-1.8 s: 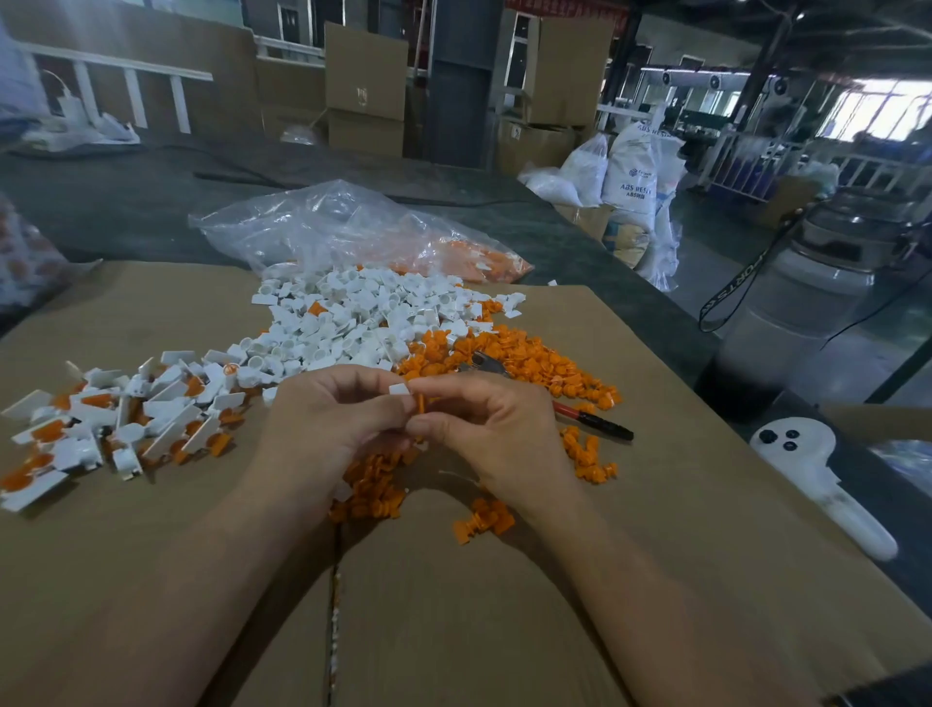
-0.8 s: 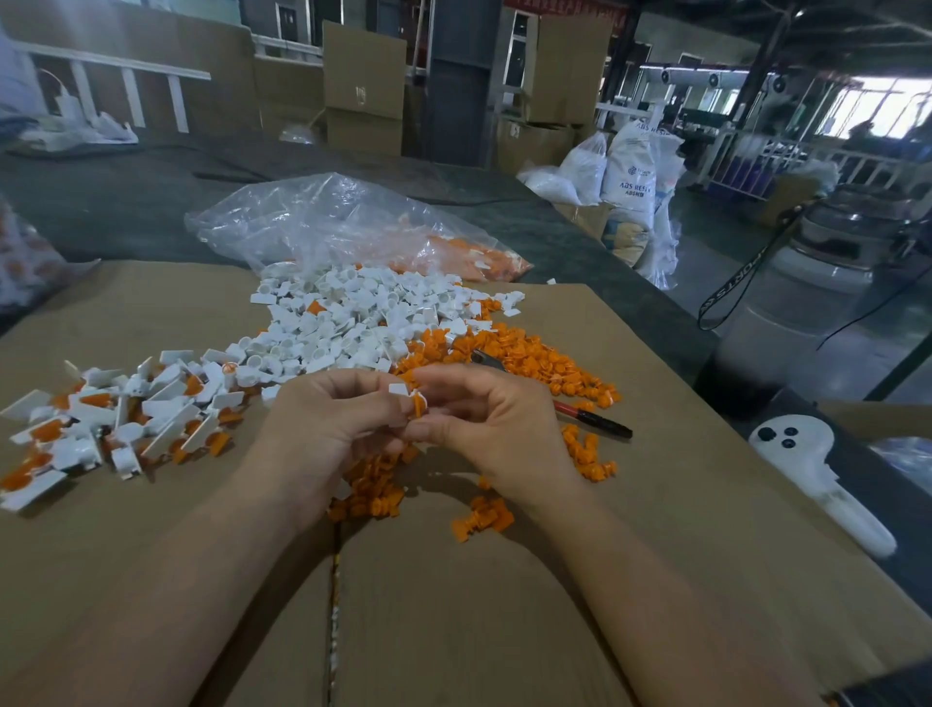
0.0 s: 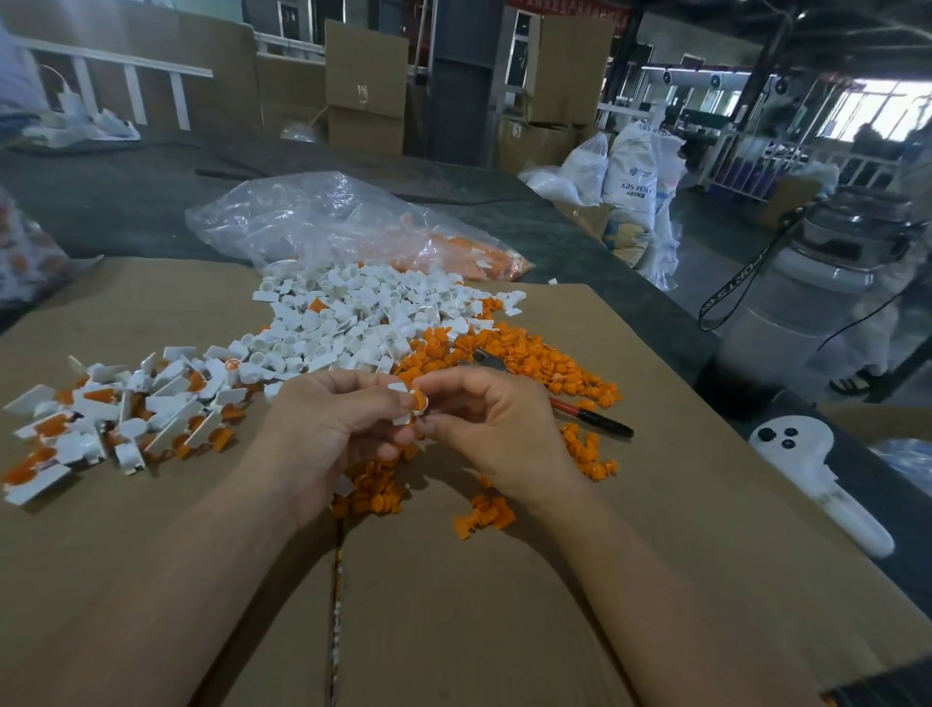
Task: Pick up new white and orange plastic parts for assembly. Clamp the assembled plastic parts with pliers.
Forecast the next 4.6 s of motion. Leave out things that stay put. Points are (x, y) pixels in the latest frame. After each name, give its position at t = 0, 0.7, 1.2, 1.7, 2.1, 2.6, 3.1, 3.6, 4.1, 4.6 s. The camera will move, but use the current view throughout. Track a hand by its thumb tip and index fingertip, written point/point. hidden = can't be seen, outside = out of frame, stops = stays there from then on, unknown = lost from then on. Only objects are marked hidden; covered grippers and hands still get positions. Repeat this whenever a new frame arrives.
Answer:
pliers with red and black handles: (558, 405) (558, 405) (558, 405) (558, 405) (518, 405) (528, 391) (465, 383) (458, 397) (445, 405) (484, 376)
white and orange plastic assembly: (411, 398) (409, 399) (410, 399) (403, 394) (391, 383) (388, 382) (362, 355) (360, 357) (347, 360) (267, 334)
left hand: (417, 409)/(411, 402) (414, 411)/(416, 412) (417, 405)/(420, 410) (406, 401)/(409, 406) (393, 392)/(397, 392) (388, 388)/(392, 385) (364, 355)/(369, 356) (367, 359)/(370, 360) (354, 358)/(357, 364) (276, 326)/(292, 343)
right hand: (412, 422)/(409, 383) (411, 415)/(400, 375) (413, 416)/(402, 382) (409, 413)/(411, 358) (495, 455)/(539, 382) (528, 418)/(546, 384) (479, 418)/(464, 354) (470, 423)/(460, 410) (450, 422)/(460, 422) (454, 398)/(486, 364)

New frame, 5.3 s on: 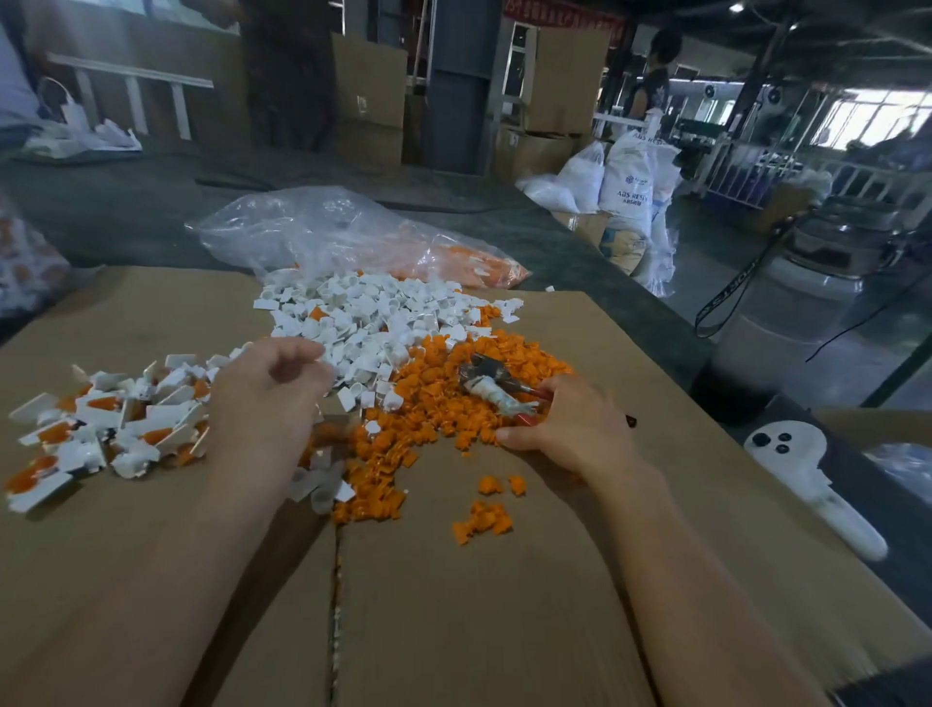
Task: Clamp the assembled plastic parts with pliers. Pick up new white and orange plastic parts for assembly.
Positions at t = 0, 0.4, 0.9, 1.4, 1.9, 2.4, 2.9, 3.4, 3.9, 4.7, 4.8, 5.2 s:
pliers with red and black handles: (518, 401) (514, 402) (512, 405) (556, 413) stops
small white plastic part: hidden hidden (363, 402) (383, 383) (389, 393) (403, 399) (404, 406) (399, 397) (401, 390) (409, 404) (405, 405) (397, 400)
left hand: (324, 360)/(327, 347) (372, 400)/(378, 362) (369, 388)/(377, 376) (377, 384)/(386, 361) (384, 388)/(407, 364) (418, 424)/(425, 381) (418, 430)/(432, 403) (416, 420)/(430, 383) (413, 405)/(419, 376) (426, 417)/(434, 398) (423, 419)/(429, 394) (410, 409)/(413, 406)
right hand: (489, 427)/(534, 394) (481, 430)/(534, 399) (471, 428)/(519, 381) (392, 461)/(397, 421) (434, 398)/(421, 390) (433, 404)/(415, 398) (422, 407)/(399, 388) (430, 405)/(413, 362) (408, 413)/(409, 383) (423, 414)/(420, 408) (419, 416)/(412, 413) (408, 419)/(405, 404)

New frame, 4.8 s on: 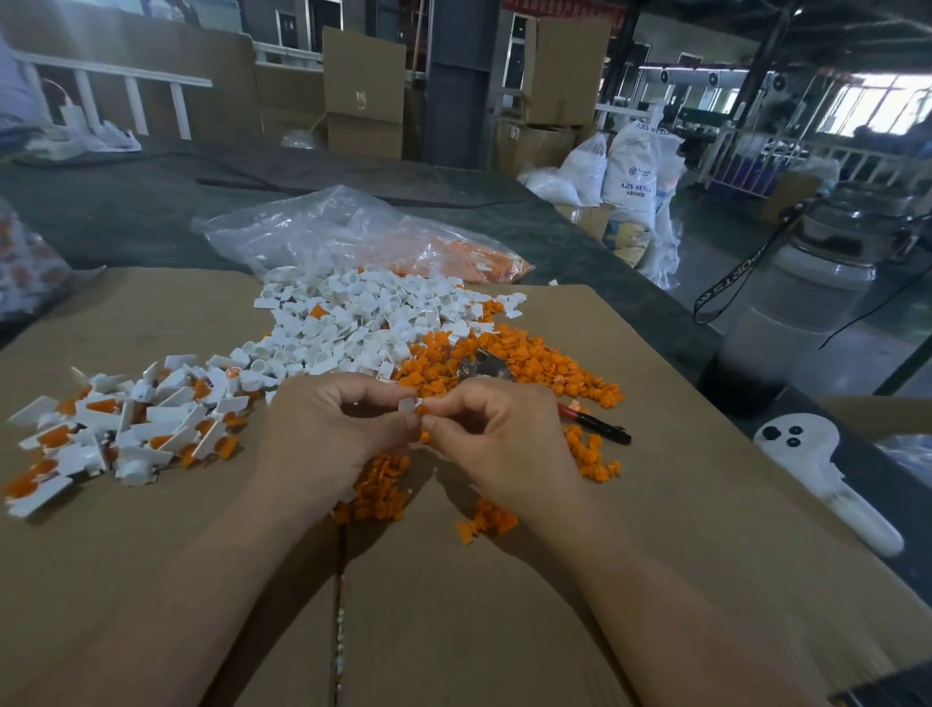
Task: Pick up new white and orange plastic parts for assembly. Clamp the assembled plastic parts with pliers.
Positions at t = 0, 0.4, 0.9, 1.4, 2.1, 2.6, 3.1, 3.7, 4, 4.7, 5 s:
pliers with red and black handles: (562, 410) (562, 410) (562, 410) (562, 410) (562, 410) (562, 410) (562, 410) (562, 410) (520, 408) (522, 372) (500, 363)
small white plastic part: (406, 404) (398, 398) (402, 396) (404, 405) (397, 400) (398, 396) (401, 400) (395, 393) (391, 391) (378, 384) (354, 366)
small orange plastic part: (421, 410) (414, 407) (419, 411) (423, 421) (416, 408) (418, 405) (421, 409) (414, 402) (410, 398) (395, 387) (372, 364)
left hand: (426, 417)/(430, 392) (412, 407)/(415, 405) (416, 415)/(418, 407) (420, 422)/(413, 417) (413, 422)/(415, 420) (415, 410)/(408, 410) (423, 417)/(419, 418) (412, 409)/(406, 407) (407, 406)/(403, 402) (394, 393)/(393, 393) (379, 367)/(369, 368)
right hand: (422, 415)/(414, 411) (410, 417)/(407, 402) (426, 406)/(414, 387) (424, 413)/(418, 406) (410, 423)/(397, 386) (406, 429)/(405, 377) (411, 429)/(408, 392) (441, 388)/(446, 365) (506, 412)/(540, 385) (524, 401)/(535, 362) (507, 392)/(490, 339)

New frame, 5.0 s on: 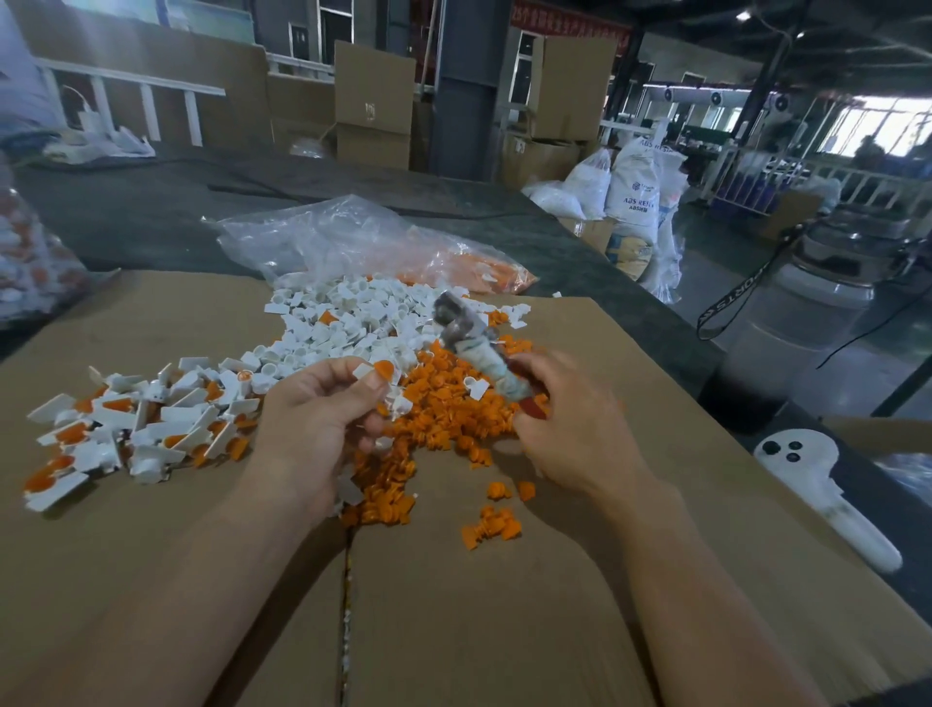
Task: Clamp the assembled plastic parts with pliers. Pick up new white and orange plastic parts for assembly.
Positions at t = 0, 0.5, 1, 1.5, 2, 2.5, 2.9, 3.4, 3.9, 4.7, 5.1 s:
pliers with red and black handles: (507, 372) (468, 404) (465, 413) (452, 418) (464, 404) (525, 397) (520, 411) (517, 414) (572, 423) stops
small white plastic part: (366, 372) (361, 367) (361, 370) (353, 375) (351, 366) (210, 353) hidden hidden hidden hidden hidden
small orange plastic part: (383, 370) (377, 364) (377, 367) (367, 372) (370, 360) (195, 351) hidden hidden hidden hidden hidden
small white plastic part: hidden hidden hidden hidden hidden hidden hidden hidden hidden (373, 414) (417, 407)
left hand: (389, 373)/(380, 374) (378, 367)/(372, 370) (375, 370)/(372, 376) (364, 374)/(368, 378) (363, 362)/(364, 366) (219, 346)/(237, 356) (312, 362)/(312, 354) (313, 409)/(336, 396) (351, 410)/(358, 417) (378, 402)/(385, 398) (411, 406)/(426, 395)
right hand: (513, 401)/(497, 349) (471, 429)/(455, 369) (472, 437)/(466, 430) (457, 437)/(448, 420) (455, 423)/(456, 394) (497, 424)/(535, 377) (491, 435)/(535, 403) (482, 439)/(530, 396) (462, 449)/(459, 429) (477, 406)/(457, 396) (457, 413)/(426, 398)

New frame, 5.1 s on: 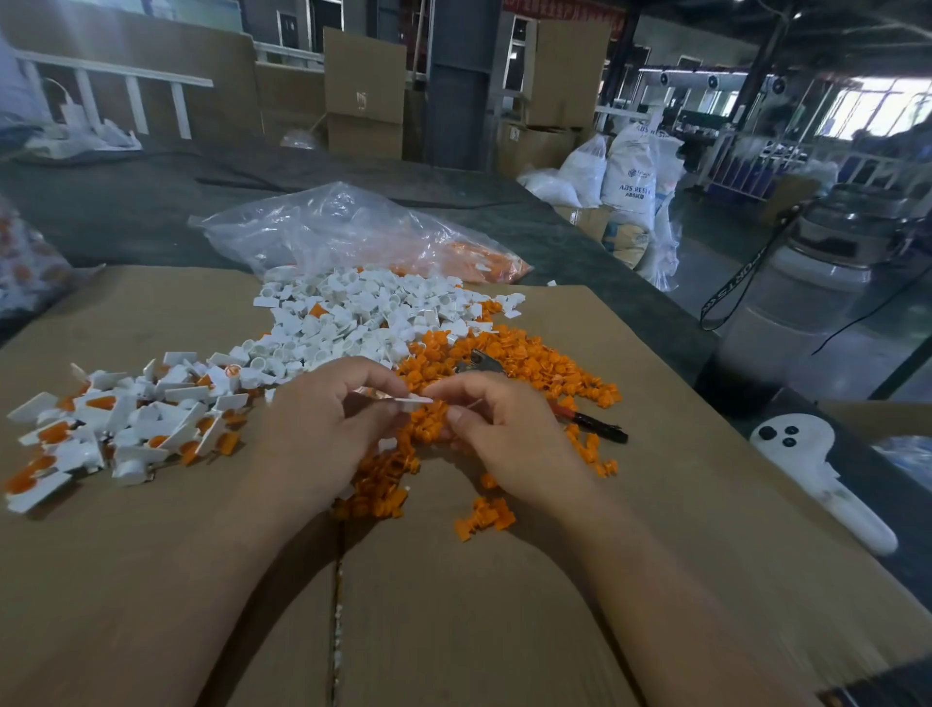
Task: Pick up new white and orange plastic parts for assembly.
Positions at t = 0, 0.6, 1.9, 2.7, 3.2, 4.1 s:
small orange plastic part: hidden (450, 394) (430, 405) (421, 402) (416, 403) (413, 401)
left hand: (402, 398)/(416, 386) (421, 419)/(417, 387) (424, 410)/(437, 383) (418, 407)/(417, 402) (414, 412)/(413, 405) (409, 409)/(404, 403)
right hand: (449, 404)/(417, 390) (440, 398)/(415, 370) (420, 412)/(416, 382) (409, 420)/(409, 380) (416, 415)/(409, 371) (415, 425)/(401, 385)

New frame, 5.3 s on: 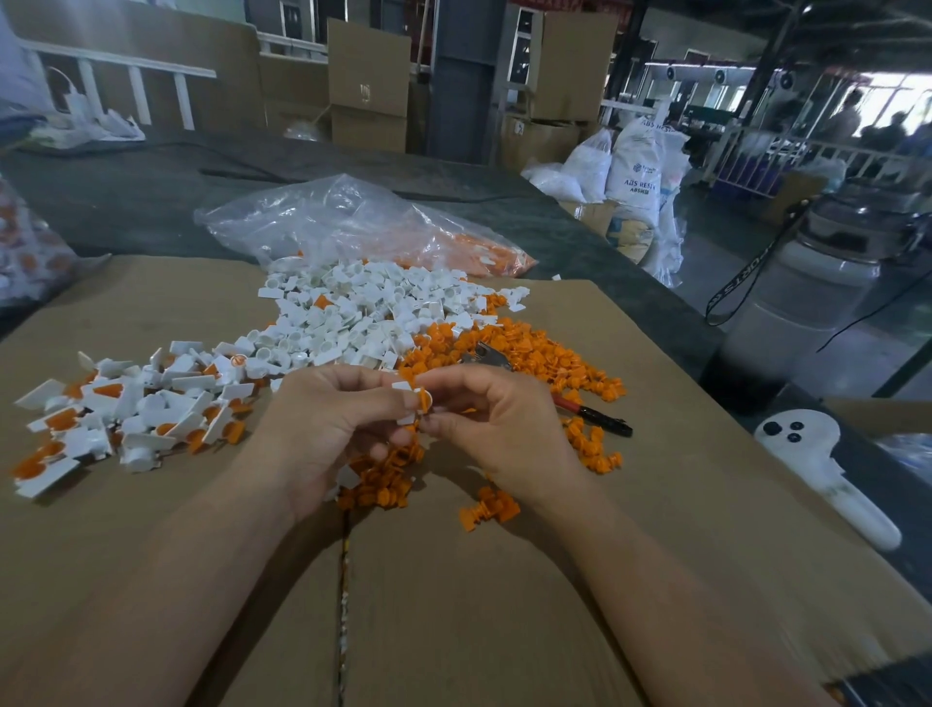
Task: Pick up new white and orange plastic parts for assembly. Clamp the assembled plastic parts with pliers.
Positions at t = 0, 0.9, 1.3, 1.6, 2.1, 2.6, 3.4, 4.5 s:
pliers with red and black handles: (562, 404) (522, 401) (523, 393) (522, 372) (516, 344) (461, 390) (457, 400) (519, 393)
small white plastic part: (403, 388) (395, 382) (394, 382) (389, 379) (379, 367) (359, 347) (355, 358) (186, 347)
small orange plastic part: (422, 399) (414, 391) (413, 388) (407, 385) (398, 367) (378, 346) (371, 358) hidden
left hand: (423, 404)/(413, 398) (414, 398)/(405, 393) (415, 397)/(404, 399) (404, 392)/(398, 396) (396, 371)/(395, 374) (376, 349)/(375, 352) (370, 355)/(374, 361) (200, 347)/(213, 344)
right hand: (417, 416)/(404, 377) (500, 413)/(547, 381) (507, 421)/(536, 399) (514, 400)/(534, 345) (522, 379)/(499, 327) (465, 417)/(445, 350) (465, 422)/(454, 409) (484, 419)/(524, 395)

